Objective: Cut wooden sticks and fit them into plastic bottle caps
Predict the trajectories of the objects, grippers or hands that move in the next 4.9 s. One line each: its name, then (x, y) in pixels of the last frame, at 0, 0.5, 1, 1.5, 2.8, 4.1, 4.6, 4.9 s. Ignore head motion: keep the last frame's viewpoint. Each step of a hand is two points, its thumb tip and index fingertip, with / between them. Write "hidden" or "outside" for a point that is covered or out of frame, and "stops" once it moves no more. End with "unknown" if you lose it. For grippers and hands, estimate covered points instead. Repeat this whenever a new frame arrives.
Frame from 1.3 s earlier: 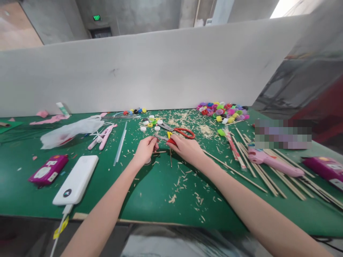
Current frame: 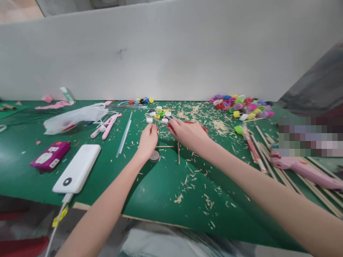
red utility knife: (185, 127) (178, 128) (178, 129) (190, 113) (179, 121) (216, 122) (208, 129) (208, 129)
short wooden stick: (152, 130) (150, 132) (156, 133) (166, 134) (155, 131) (168, 131) (170, 134) (168, 135)
left hand: (155, 126)/(158, 132) (153, 127)/(156, 133) (158, 128)/(158, 132) (165, 135)/(165, 137) (158, 135)/(159, 135) (169, 135)/(173, 139) (172, 134)/(175, 138) (158, 134)/(157, 140)
right hand: (169, 127)/(172, 125) (166, 129)/(169, 128) (169, 129)/(172, 128) (184, 114)/(181, 111) (178, 119)/(177, 118) (203, 114)/(207, 114) (169, 140)/(170, 136) (170, 138)/(170, 141)

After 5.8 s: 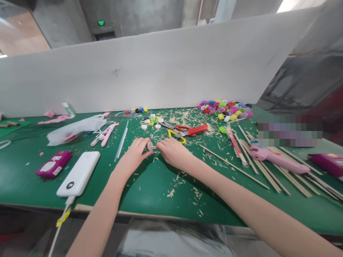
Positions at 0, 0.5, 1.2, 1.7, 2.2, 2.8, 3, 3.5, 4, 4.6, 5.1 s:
gray plastic bottle cap: (150, 146) (152, 146) (155, 144) (156, 146) (158, 148) (159, 149) (159, 149) (200, 113) (201, 105) hidden hidden
left hand: (151, 151)/(152, 143) (154, 153)/(155, 141) (157, 150)/(157, 138) (159, 151)/(158, 142) (162, 154)/(161, 144) (161, 155)/(161, 145) (161, 154)/(162, 144) (155, 144)/(154, 137) (153, 144)/(154, 143) (150, 148)/(152, 149) (147, 148)/(148, 148)
right hand: (158, 148)/(159, 151) (163, 148)/(156, 151) (159, 144)/(161, 150) (159, 147)/(162, 152) (163, 151)/(159, 155) (161, 151)/(155, 152) (161, 151)/(155, 151) (199, 114)/(203, 121) (198, 103)/(198, 108) (156, 126)/(156, 125) (145, 128)/(144, 126)

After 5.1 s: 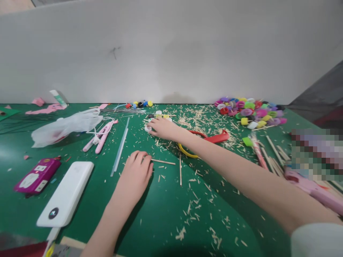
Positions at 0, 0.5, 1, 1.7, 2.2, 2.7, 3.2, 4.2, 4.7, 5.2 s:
red utility knife: (212, 140) (212, 140) (212, 140) (208, 140) (206, 139) (206, 141) (187, 149) (187, 155) (187, 157) (193, 161)
short wooden stick: (159, 161) (159, 161) (156, 159) (149, 147) (148, 143) (158, 146) (166, 161) (169, 158) (169, 160) (168, 162)
left hand: (153, 164)/(153, 161) (135, 158)/(136, 153) (150, 158)/(152, 160) (148, 143)/(149, 132) (149, 140)/(151, 135) (158, 150)/(161, 146) (182, 156)/(177, 156) (180, 158)/(172, 163) (182, 161)/(177, 161) (179, 159)/(166, 169)
right hand: (150, 131)/(148, 127) (178, 138)/(178, 137) (213, 148)/(212, 148) (219, 147)/(213, 143) (209, 145)/(204, 137) (209, 145)/(206, 141) (182, 154)/(184, 152) (187, 159)/(183, 152) (186, 161)/(184, 156) (193, 161)/(188, 159)

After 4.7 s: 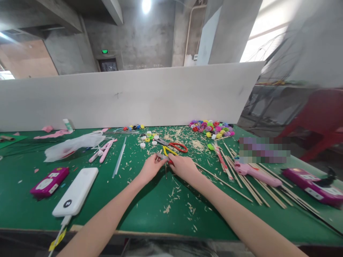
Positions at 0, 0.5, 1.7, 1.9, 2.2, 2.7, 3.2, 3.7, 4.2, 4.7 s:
red utility knife: (174, 163) (178, 165) (180, 160) (180, 159) (177, 161) (178, 165) (177, 162) (179, 161) (179, 162) (176, 160)
left hand: (166, 159)/(163, 161) (165, 159)/(156, 165) (159, 153)/(160, 160) (160, 154)/(160, 159) (163, 156)/(164, 158) (166, 158)/(162, 163) (167, 158)/(163, 163) (165, 155)/(156, 163) (168, 155)/(158, 163) (171, 157)/(161, 163)

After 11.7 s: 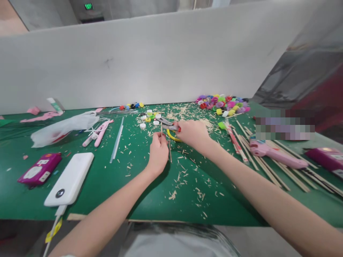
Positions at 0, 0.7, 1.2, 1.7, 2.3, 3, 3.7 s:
red utility knife: (181, 130) (196, 122) (181, 134) (188, 125) (183, 133) (181, 125) (185, 128)
short wooden stick: (161, 133) (164, 132) (164, 135) (175, 142) (164, 134) (162, 133) (165, 135)
left hand: (163, 134)/(166, 138) (167, 137)/(169, 140) (165, 137)/(168, 140) (171, 143)/(174, 148) (168, 137)/(168, 139) (174, 142)/(175, 148) (164, 135)/(169, 141)
right hand: (176, 126)/(177, 129) (187, 120)/(188, 121) (177, 129)/(178, 132) (181, 118)/(180, 121) (178, 128)/(180, 132) (175, 118)/(175, 122) (177, 121)/(179, 128)

